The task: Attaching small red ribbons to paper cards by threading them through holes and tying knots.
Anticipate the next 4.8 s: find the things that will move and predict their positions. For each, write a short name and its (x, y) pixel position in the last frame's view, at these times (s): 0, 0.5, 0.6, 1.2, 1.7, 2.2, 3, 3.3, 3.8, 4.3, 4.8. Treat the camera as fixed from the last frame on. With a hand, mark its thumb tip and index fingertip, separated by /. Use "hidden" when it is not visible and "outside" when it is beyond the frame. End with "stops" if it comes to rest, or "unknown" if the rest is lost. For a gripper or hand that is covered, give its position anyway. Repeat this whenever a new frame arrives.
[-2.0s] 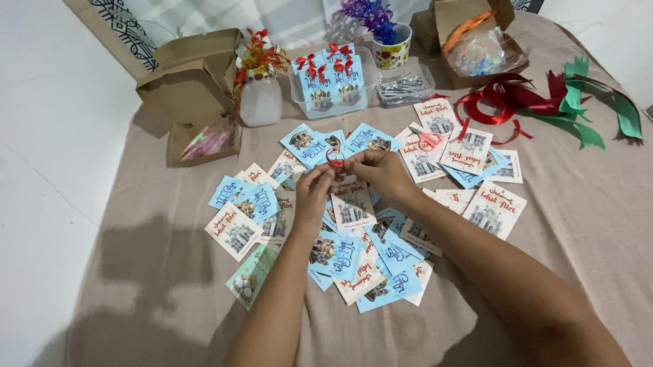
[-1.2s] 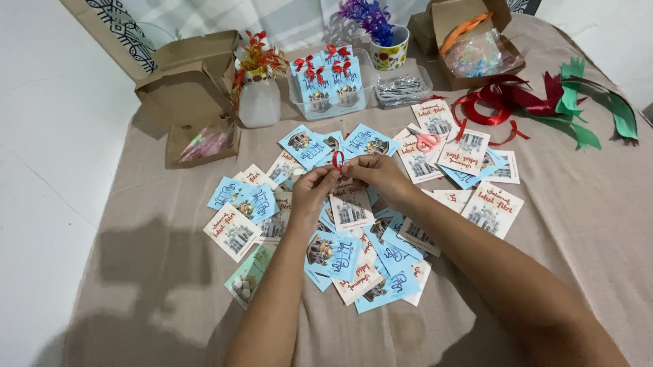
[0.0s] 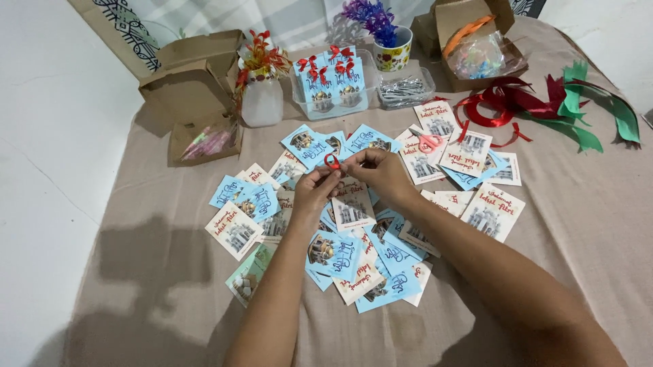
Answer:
small red ribbon: (334, 164) (334, 163) (333, 163) (336, 164) (339, 168) (345, 177) (339, 177) (339, 177) (337, 177) (339, 174) (340, 171)
left hand: (340, 172)/(341, 173) (339, 170)/(341, 171) (338, 168)/(342, 170) (341, 172)/(344, 177) (342, 175)/(343, 181) (346, 185)/(348, 188) (343, 183)/(345, 182) (340, 181)/(343, 180) (342, 180)/(343, 180) (338, 175)/(342, 176) (338, 174)/(340, 176)
right hand: (345, 170)/(345, 167) (345, 169)/(347, 167) (345, 169)/(345, 169) (350, 170)/(345, 169) (351, 174)/(350, 172) (351, 175)/(349, 167) (349, 172)/(346, 171) (350, 171)/(345, 169) (349, 172)/(343, 172) (349, 170)/(342, 171) (355, 164)/(346, 152)

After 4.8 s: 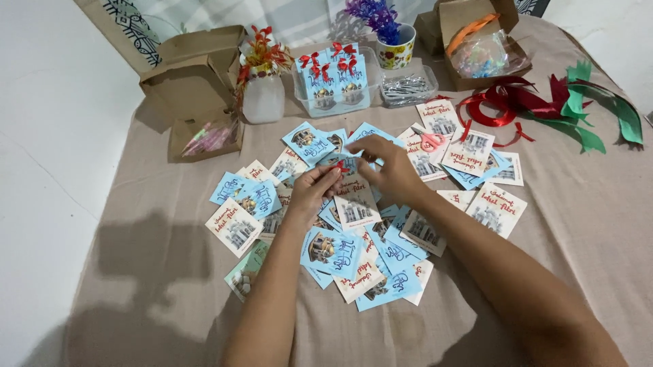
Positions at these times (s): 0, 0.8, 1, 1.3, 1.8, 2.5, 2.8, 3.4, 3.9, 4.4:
small red ribbon: (341, 167) (344, 167) (344, 167) (343, 169) (342, 164) (314, 156) (308, 154) (301, 153) stops
left hand: (338, 171)/(340, 172) (342, 175)/(345, 176) (345, 176)/(348, 175) (346, 177)/(345, 173) (343, 171)/(345, 172) (315, 160)/(315, 162) (308, 158)/(309, 161) (300, 156)/(302, 159) stops
right hand: (356, 161)/(347, 148) (349, 175)/(344, 168) (347, 173)/(344, 169) (355, 167)/(349, 164) (353, 166)/(347, 165) (365, 155)/(364, 150) (362, 167)/(361, 160) (372, 167)/(367, 160) (358, 186)/(357, 169) (408, 121)/(406, 113)

